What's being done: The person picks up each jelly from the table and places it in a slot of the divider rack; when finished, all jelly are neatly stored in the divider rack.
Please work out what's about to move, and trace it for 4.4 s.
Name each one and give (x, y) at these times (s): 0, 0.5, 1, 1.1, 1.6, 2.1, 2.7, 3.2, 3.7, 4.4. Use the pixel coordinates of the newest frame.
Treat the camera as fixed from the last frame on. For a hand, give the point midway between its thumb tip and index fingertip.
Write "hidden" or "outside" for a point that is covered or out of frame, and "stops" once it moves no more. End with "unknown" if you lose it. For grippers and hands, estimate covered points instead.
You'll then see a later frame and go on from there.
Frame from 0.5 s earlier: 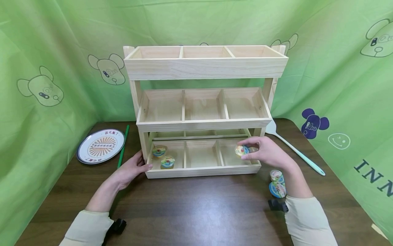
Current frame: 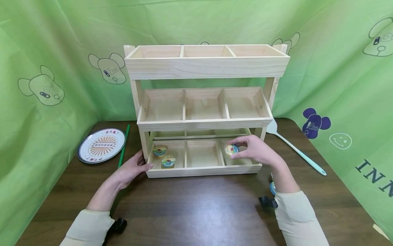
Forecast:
yellow jelly cup: (231, 150) (218, 148) (209, 147) (207, 147) (202, 148) (197, 148) (194, 148) stops
right hand: (232, 152) (218, 149) (208, 150) (207, 150) (199, 151) (195, 152) (192, 151) (201, 146) (211, 148) (236, 153)

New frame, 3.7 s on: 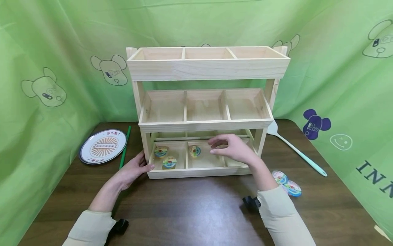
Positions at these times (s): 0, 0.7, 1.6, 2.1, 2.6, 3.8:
right hand: (212, 149) (237, 154) (273, 163) (281, 175) (280, 172) (277, 175)

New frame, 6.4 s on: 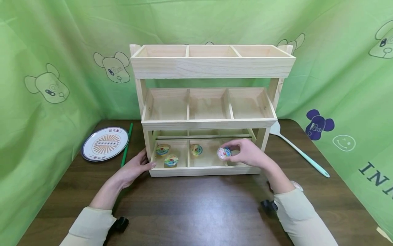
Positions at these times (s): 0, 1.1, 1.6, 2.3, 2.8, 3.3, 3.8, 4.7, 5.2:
pink jelly cup: (224, 154) (210, 159) stops
right hand: (226, 155) (211, 162) (211, 162) (238, 157) (265, 161) (287, 170) (295, 185) stops

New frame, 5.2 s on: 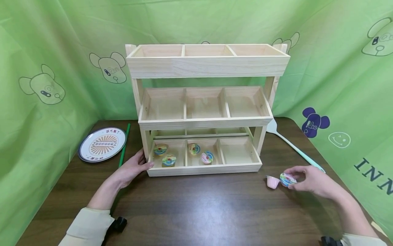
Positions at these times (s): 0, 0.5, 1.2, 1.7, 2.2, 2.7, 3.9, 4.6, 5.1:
pink jelly cup: (288, 180) (286, 167) (267, 157) (252, 151) (240, 148) (234, 147) (227, 147) stops
right hand: (291, 182) (289, 167) (270, 158) (255, 153) (243, 152) (236, 150) (240, 145) (273, 167) (274, 181)

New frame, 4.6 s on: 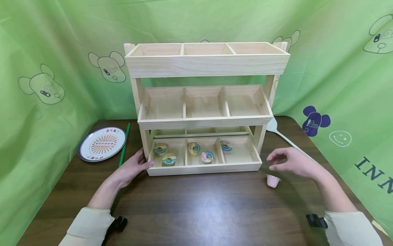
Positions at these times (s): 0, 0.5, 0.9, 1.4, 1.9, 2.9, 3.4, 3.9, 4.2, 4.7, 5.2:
pink jelly cup: (273, 181) (272, 181) (271, 179) (271, 177) (272, 174) (278, 168) (272, 161) (260, 157) (254, 156) (248, 154) (242, 155)
right hand: (273, 166) (274, 180) (272, 181) (273, 179) (271, 181) (279, 168) (273, 160) (261, 157) (255, 156) (249, 155) (243, 156)

